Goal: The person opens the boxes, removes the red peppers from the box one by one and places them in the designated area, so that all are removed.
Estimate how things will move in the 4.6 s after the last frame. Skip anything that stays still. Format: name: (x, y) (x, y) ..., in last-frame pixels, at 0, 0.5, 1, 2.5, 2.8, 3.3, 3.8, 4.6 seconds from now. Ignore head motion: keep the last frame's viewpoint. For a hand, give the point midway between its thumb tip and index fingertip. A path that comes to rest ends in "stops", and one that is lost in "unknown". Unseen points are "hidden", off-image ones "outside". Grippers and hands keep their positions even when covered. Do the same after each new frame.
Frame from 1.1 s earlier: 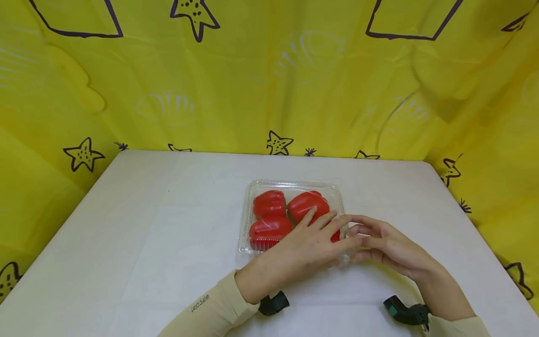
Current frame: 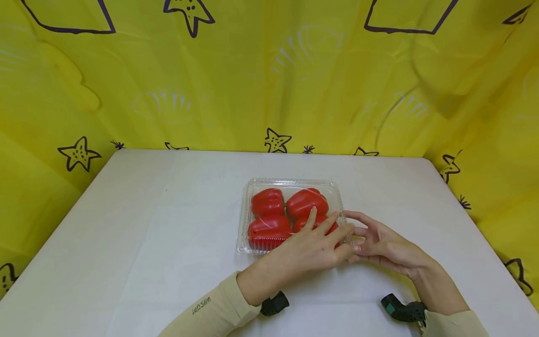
left hand: (348, 248) (349, 243) (350, 242) (284, 226) (263, 225) (262, 225) (256, 223) (254, 224)
right hand: (351, 232) (351, 233) (350, 231) (350, 222) stops

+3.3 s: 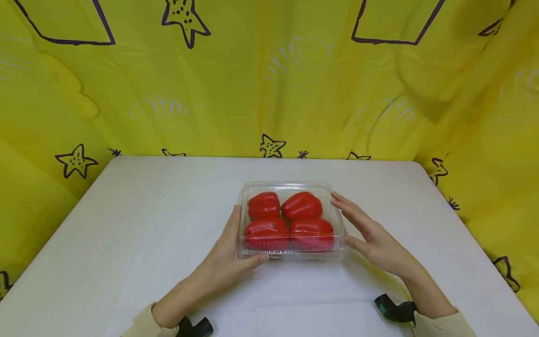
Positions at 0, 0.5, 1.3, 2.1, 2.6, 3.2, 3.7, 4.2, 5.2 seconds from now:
right hand: (340, 222) (338, 222) (341, 219) (347, 189) (347, 176) (345, 180) (339, 189) (341, 189) (330, 203)

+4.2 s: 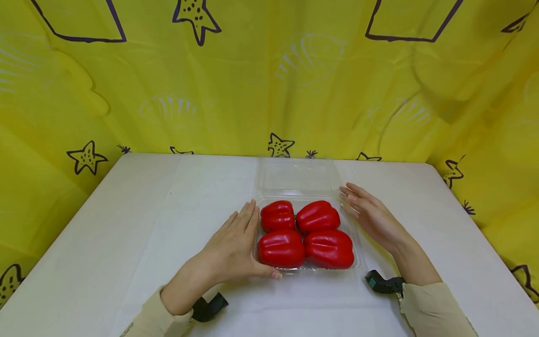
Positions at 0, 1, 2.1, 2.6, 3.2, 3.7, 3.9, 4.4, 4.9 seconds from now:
red bell pepper: (329, 248) (329, 248) (326, 241) (327, 241) (330, 239) (337, 234) (341, 232) (349, 218) (356, 205)
right hand: (351, 191) (340, 205) (318, 244) (320, 244) (329, 238) (336, 232) (339, 228) (346, 218) (354, 205)

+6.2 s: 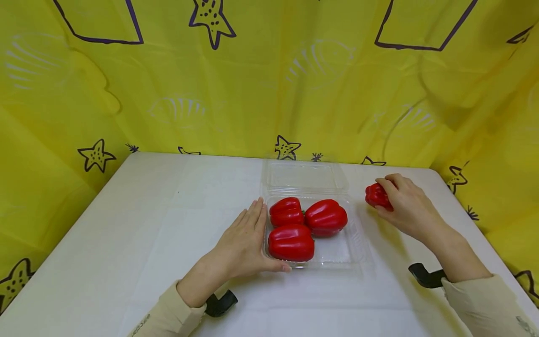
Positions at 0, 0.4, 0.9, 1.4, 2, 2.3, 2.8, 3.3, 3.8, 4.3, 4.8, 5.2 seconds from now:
right hand: (382, 195) (381, 196) (382, 199) (381, 199) (382, 199) (379, 199) (370, 192) (351, 196) (329, 215) (323, 223) (320, 224) (319, 227)

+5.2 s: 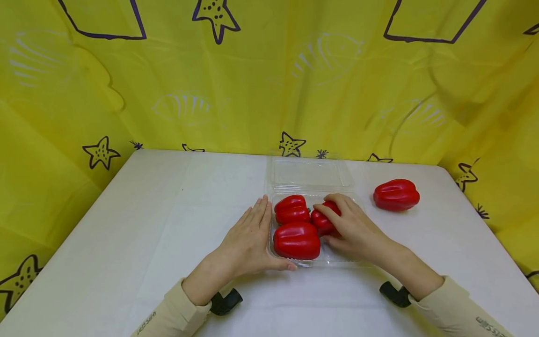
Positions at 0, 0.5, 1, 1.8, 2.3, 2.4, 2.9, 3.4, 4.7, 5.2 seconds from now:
red bell pepper: (328, 218) (329, 219) (332, 213) (348, 199) (366, 190) (370, 189) (388, 186) (405, 183) (440, 187) (438, 190)
right hand: (324, 225) (325, 224) (328, 216) (346, 201) (364, 192) (368, 190) (386, 186) (406, 184) (441, 188) (438, 191)

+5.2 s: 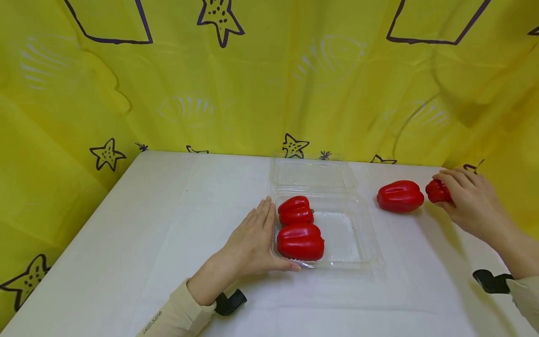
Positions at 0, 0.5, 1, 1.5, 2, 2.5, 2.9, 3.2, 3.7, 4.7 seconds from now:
right hand: (443, 193) (437, 194) (431, 197) (430, 196) (438, 187) (424, 182) (397, 184) (380, 188) (351, 200) (304, 238)

